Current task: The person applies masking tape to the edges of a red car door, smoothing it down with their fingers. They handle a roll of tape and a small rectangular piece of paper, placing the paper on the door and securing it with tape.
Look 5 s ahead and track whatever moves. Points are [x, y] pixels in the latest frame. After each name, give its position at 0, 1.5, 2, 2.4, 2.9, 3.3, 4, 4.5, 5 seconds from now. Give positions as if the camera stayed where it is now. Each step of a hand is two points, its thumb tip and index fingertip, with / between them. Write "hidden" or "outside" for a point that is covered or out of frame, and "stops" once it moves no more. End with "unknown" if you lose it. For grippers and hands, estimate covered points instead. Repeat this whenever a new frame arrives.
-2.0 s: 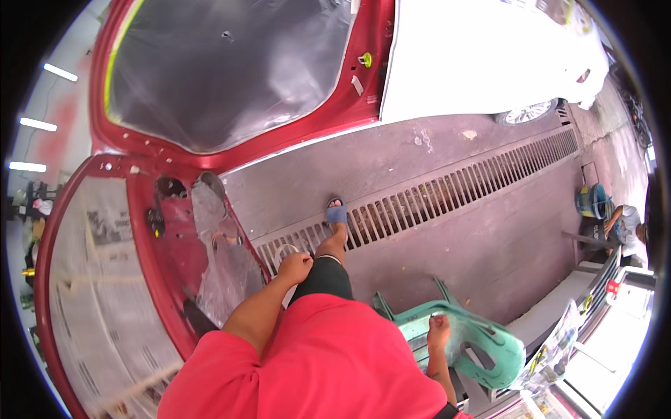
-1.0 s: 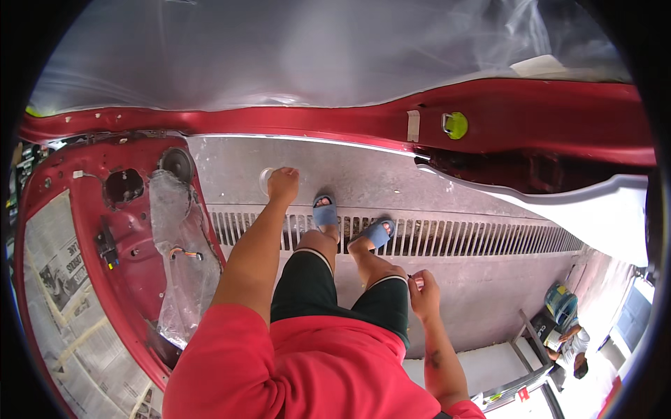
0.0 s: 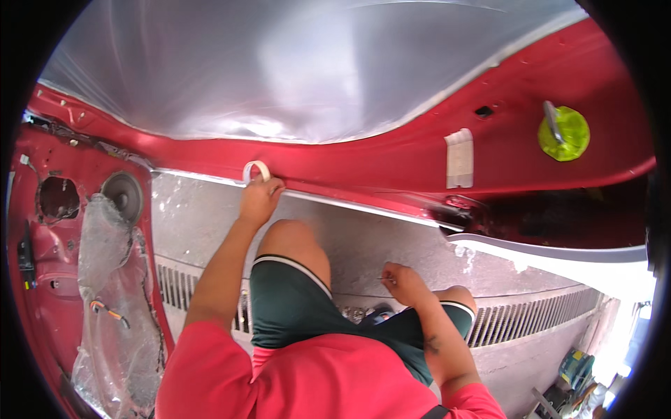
roll of cream masking tape: [257, 174] [273, 174] [357, 170] [371, 172] stops
small razor blade: [384, 278] [365, 259] [395, 247] [467, 148] [454, 146] stops
left hand: [280, 188]/[279, 184] [308, 188]/[302, 193] [388, 192]/[403, 176] [389, 192]/[412, 182] [393, 188]/[412, 179] stops
right hand: [384, 281]/[387, 276] [366, 265]/[366, 257] [398, 253]/[399, 244] [495, 164]/[472, 140] [480, 143]/[463, 135] [477, 144]/[464, 137] [474, 147]/[466, 140] [474, 146]/[467, 141] [476, 152]/[470, 145]

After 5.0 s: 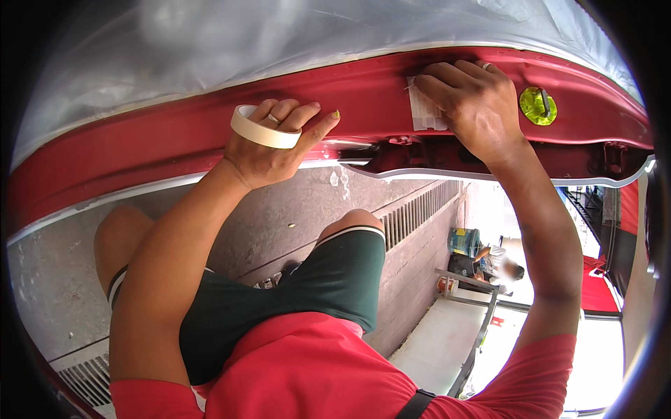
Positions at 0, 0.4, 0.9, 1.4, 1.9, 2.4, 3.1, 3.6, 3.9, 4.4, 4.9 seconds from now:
small razor blade: [410, 87] [411, 86] [430, 79] [415, 77] [413, 78] [414, 78] [414, 79] [416, 78] [419, 79] [421, 79] [425, 78]
right hand: [435, 93]/[430, 86] [440, 98]/[428, 83] [449, 83]/[439, 70] [438, 86]/[427, 75] [436, 87]/[426, 76] [440, 90]/[426, 77] [450, 91]/[428, 76] [449, 90]/[431, 77] [452, 90]/[437, 80] [453, 90]/[440, 80] [458, 92]/[440, 78]

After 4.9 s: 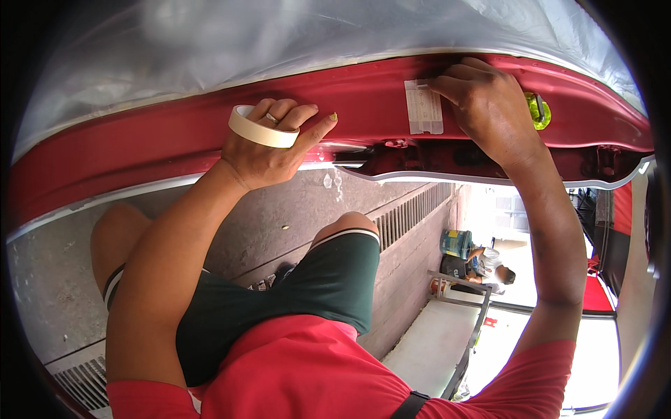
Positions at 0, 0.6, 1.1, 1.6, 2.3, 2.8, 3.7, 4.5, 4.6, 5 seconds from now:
roll of cream masking tape: [263, 127] [262, 128] [263, 128] [264, 128] [264, 128] [264, 128] [265, 128] [266, 131] [260, 131] [304, 115]
small razor blade: [423, 83] [425, 83] [429, 83] [432, 83] [434, 84] [435, 85] [440, 87] [469, 119] [438, 125] [404, 147]
left hand: [300, 137]/[332, 119] [301, 137]/[331, 120] [302, 135]/[330, 120] [302, 136]/[330, 120] [302, 136]/[329, 121] [302, 137]/[329, 121] [303, 136]/[330, 120] [304, 140]/[334, 123] [306, 144]/[329, 126] [363, 154]/[357, 158]
right hand: [454, 96]/[437, 83] [459, 96]/[442, 84] [460, 97]/[444, 84] [462, 97]/[445, 84] [463, 95]/[450, 85] [467, 97]/[458, 91] [464, 100]/[453, 92] [472, 129]/[475, 125] [441, 137]/[448, 135] [397, 163]/[407, 160]

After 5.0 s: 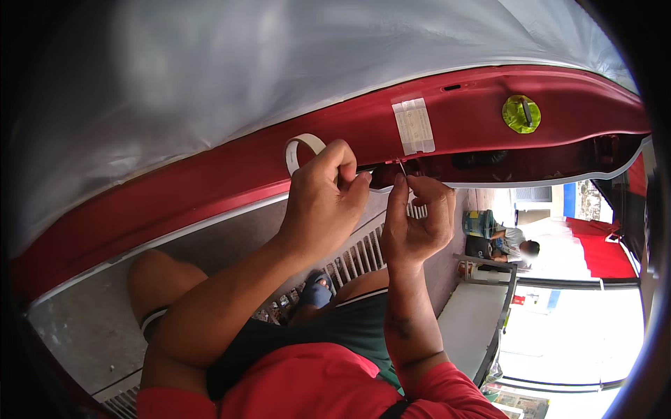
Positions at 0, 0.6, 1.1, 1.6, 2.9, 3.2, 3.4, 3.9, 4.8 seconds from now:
roll of cream masking tape: [305, 154] [300, 123] [312, 113] [312, 116] [317, 115] [316, 113] [316, 114] [312, 111] [352, 199]
small razor blade: [402, 169] [413, 185] hidden hidden hidden hidden hidden hidden [380, 236]
left hand: [365, 181]/[359, 186] [359, 128]/[354, 130] [376, 115]/[370, 114] [373, 115]/[370, 111] [374, 117]/[372, 111] [373, 118]/[372, 112] [373, 119]/[372, 114] [369, 115]/[366, 108] [390, 229]/[406, 211]
right hand: [397, 183]/[405, 181] [405, 191]/[415, 186] [339, 254]/[339, 247] [341, 255]/[339, 245] [341, 253]/[340, 241] [340, 252]/[340, 240] [340, 252]/[341, 240] [337, 251]/[339, 238] [381, 238]/[380, 234]

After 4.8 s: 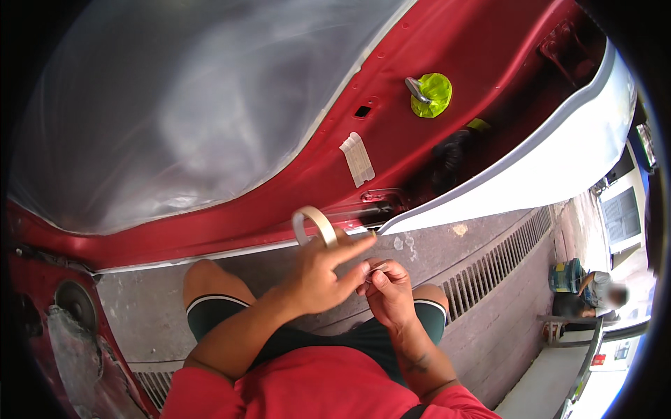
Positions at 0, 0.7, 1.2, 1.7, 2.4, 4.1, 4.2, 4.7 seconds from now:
roll of cream masking tape: [315, 228] [287, 138] [286, 159] [281, 146] [295, 135] [300, 271] [301, 274] [303, 283]
small razor blade: [371, 272] [351, 288] [348, 287] [344, 285] [343, 286] [345, 275] stops
left hand: [362, 259]/[374, 241] [347, 140]/[350, 134] [338, 149]/[338, 146] [331, 154]/[324, 161] [336, 155]/[344, 145] [326, 294]/[321, 284] [326, 295]/[321, 287] [324, 304]/[321, 303]
right hand: [373, 274]/[371, 271] [341, 290]/[344, 286] [340, 290]/[343, 285] [339, 289]/[343, 286] [339, 292]/[344, 288] [344, 278]/[348, 276] stops

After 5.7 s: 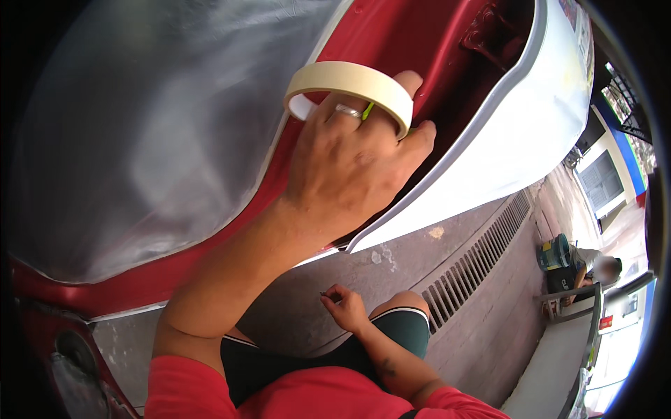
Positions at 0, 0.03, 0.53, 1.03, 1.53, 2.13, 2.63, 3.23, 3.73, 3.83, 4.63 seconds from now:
roll of cream masking tape: [348, 96] [364, 95] [286, 125] [275, 307] [284, 301] [294, 267] [296, 282] [277, 215] [290, 217] [287, 219] [272, 190]
small razor blade: [324, 294] [325, 294] [323, 294] [334, 280] [329, 284] [336, 282] [334, 273] [446, 216] [439, 206] [445, 212] [409, 274]
left hand: [391, 160]/[406, 147] [403, 146]/[416, 134] [363, 152]/[370, 148] [298, 319]/[299, 307] [316, 314]/[309, 307] [322, 283]/[327, 277] [321, 277]/[323, 275] [336, 223]/[321, 190] [352, 238]/[332, 195] [352, 237]/[332, 198] [320, 191]/[321, 188]
right hand: [322, 299]/[326, 296] [323, 298]/[327, 296] [322, 298]/[325, 296] [331, 284]/[333, 283] [328, 287]/[329, 280] [329, 291]/[342, 260] [330, 282]/[335, 269] [436, 230]/[445, 217] [434, 221]/[438, 206] [440, 226]/[444, 211] [407, 283]/[412, 276]

